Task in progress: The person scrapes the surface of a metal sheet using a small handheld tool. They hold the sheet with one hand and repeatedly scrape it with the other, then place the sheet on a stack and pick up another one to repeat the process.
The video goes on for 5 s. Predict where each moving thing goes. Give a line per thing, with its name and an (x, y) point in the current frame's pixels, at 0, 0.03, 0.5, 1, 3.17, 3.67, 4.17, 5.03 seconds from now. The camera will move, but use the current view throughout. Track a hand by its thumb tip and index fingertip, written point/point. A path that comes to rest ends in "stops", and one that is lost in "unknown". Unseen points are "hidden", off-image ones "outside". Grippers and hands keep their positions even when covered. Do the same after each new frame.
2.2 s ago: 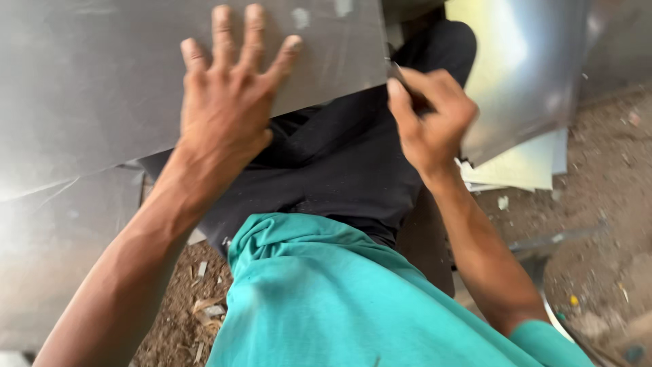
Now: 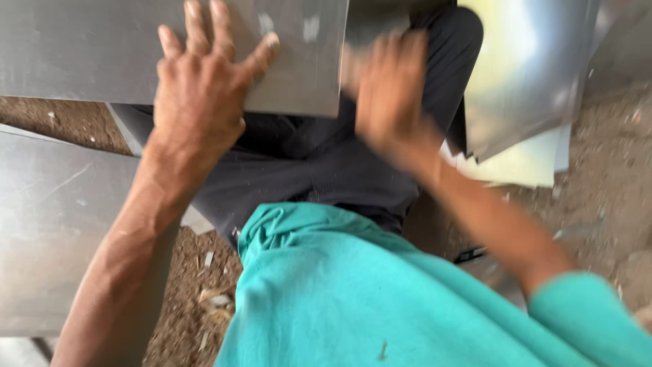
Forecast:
small dark scraper blade: hidden hidden (429, 68) hidden outside (390, 93) (308, 91) (329, 103)
gray metal sheet with pale patches: (163, 46) (156, 44) (169, 37) (146, 79) (115, 61) (125, 16) (81, 88) (4, 214)
left hand: (221, 87)/(267, 45) (220, 86)/(265, 46) (204, 124)/(212, 32) (202, 147)/(238, 84) (174, 110)/(216, 50) (306, 178)/(292, 127) (138, 190)/(146, 195) outside
right hand: (353, 59)/(345, 62) (346, 94)/(341, 98) (433, 57)/(424, 36) unknown

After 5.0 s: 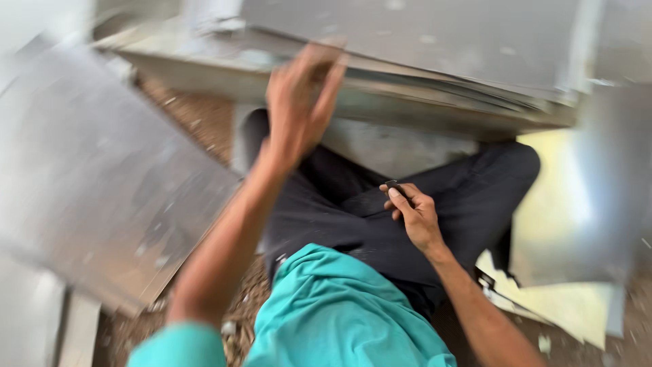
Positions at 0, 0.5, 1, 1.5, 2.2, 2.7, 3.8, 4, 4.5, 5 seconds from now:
small dark scraper blade: (397, 190) (485, 213) (470, 126) (450, 141) (421, 162) (501, 199) (496, 215) (465, 159) (478, 182) (490, 205)
gray metal sheet with round spot: (418, 36) (350, 64) (314, 106) (319, 104) (340, 104) (337, 112) (309, 100) (303, 97) (296, 91) (336, 109)
left hand: (346, 60)/(343, 52) (402, 103)/(404, 50) (346, 176)/(404, 140) (350, 184)/(406, 135) (377, 156)/(429, 124) (369, 166)/(426, 128) (338, 144)/(399, 118) (323, 138)/(384, 112) (346, 142)/(395, 114) (286, 161)/(341, 147)
right hand: (388, 190)/(379, 186) (475, 217)/(480, 206) (481, 137)/(472, 132) (458, 183)/(444, 181) (434, 164)/(441, 162) (496, 196)/(500, 184) (479, 197)/(486, 192) (470, 172)/(476, 164) (466, 124)/(456, 113) (490, 203)/(483, 198)

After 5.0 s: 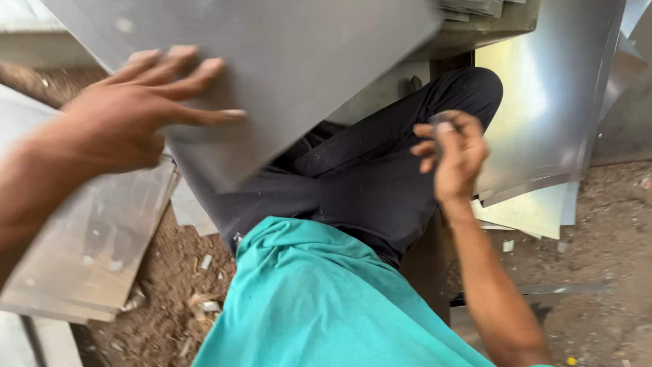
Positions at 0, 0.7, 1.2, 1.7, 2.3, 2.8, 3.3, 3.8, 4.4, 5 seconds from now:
small dark scraper blade: (438, 133) (334, 41) (409, 89) (400, 92) (440, 107) (336, 119) (328, 24) (384, 57) (437, 88) (381, 103)
gray metal sheet with round spot: (244, 56) (198, 79) (238, 64) (237, 68) (232, 62) (212, 62) (169, 73) (163, 58) (176, 28) (223, 60)
left hand: (200, 135)/(261, 104) (243, 145)/(282, 84) (284, 129)/(324, 53) (285, 124)/(323, 61) (274, 116)/(317, 58) (258, 115)/(304, 56) (236, 122)/(270, 69) (223, 113)/(264, 71) (263, 88)/(307, 19) (287, 108)/(334, 52)
right hand: (438, 131)/(431, 126) (333, 67)/(336, 63) (408, 98)/(411, 88) (397, 97)/(400, 88) (449, 106)/(437, 96) (358, 121)/(361, 122) (332, 31)/(314, 24) (346, 133)/(330, 124) (432, 99)/(439, 78) (361, 180)/(360, 185)

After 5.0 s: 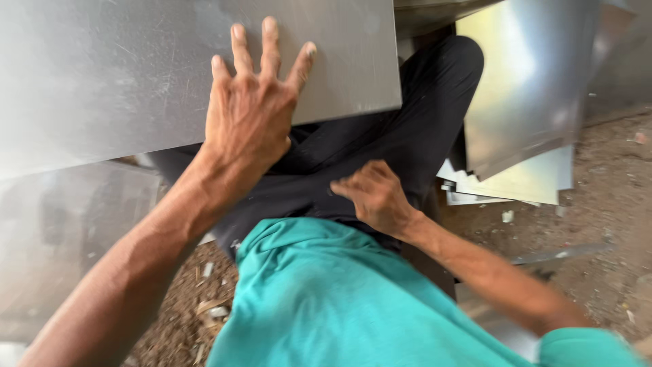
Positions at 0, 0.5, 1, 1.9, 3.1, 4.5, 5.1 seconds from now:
small dark scraper blade: (357, 91) (313, 109) (417, 99) (336, 5) hidden (386, 77) (357, 66)
gray metal sheet with round spot: (188, 66) (200, 64) (204, 63) (146, 61) (158, 94) (211, 92) (143, 94)
left hand: (263, 108)/(303, 44) (281, 116)/(313, 46) (275, 103)/(314, 45) (233, 97)/(272, 48) (213, 131)/(245, 79) (262, 110)/(293, 44) (179, 132)/(226, 77)
right hand: (347, 172)/(347, 177) (333, 110)/(337, 102) (419, 108)/(417, 93) (349, 10)/(341, 7) unknown

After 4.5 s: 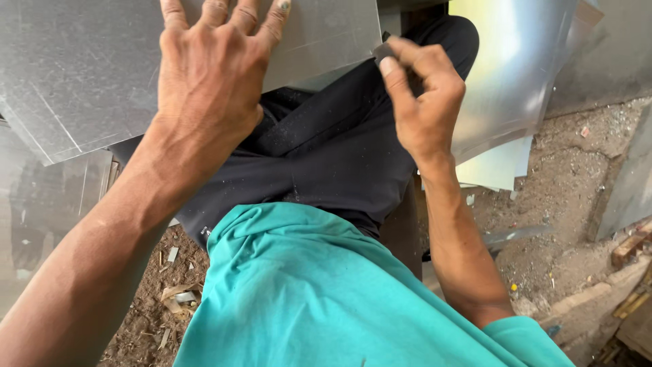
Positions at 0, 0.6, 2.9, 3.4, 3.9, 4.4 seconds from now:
small dark scraper blade: (384, 53) (352, 36) (384, 120) outside (384, 9) (344, 66)
gray metal sheet with round spot: (178, 51) (96, 46) outside stops
gray scratched metal sheet: hidden hidden outside outside outside (214, 1)
left hand: (239, 77)/(281, 2) (136, 99)/(198, 33) outside (272, 91)/(339, 13) (291, 75)/(360, 1) (288, 72)/(352, 4)
right hand: (389, 60)/(390, 43) (366, 46)/(368, 37) (380, 132)/(384, 117) outside (409, 117)/(412, 110) (364, 72)/(374, 57)

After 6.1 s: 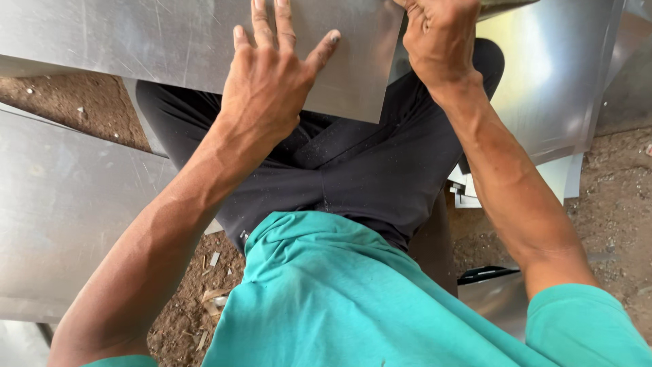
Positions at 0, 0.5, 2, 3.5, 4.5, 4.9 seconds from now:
small dark scraper blade: hidden (430, 44) (332, 10) (402, 86) hidden hidden
gray scratched metal sheet: (194, 36) (206, 30) (195, 79) (231, 71) (161, 52) (165, 57)
left hand: (287, 76)/(333, 32) (280, 72)/(331, 31) (228, 124)/(261, 75) (271, 113)/(315, 62) (246, 112)/(275, 59) (230, 113)/(274, 71)

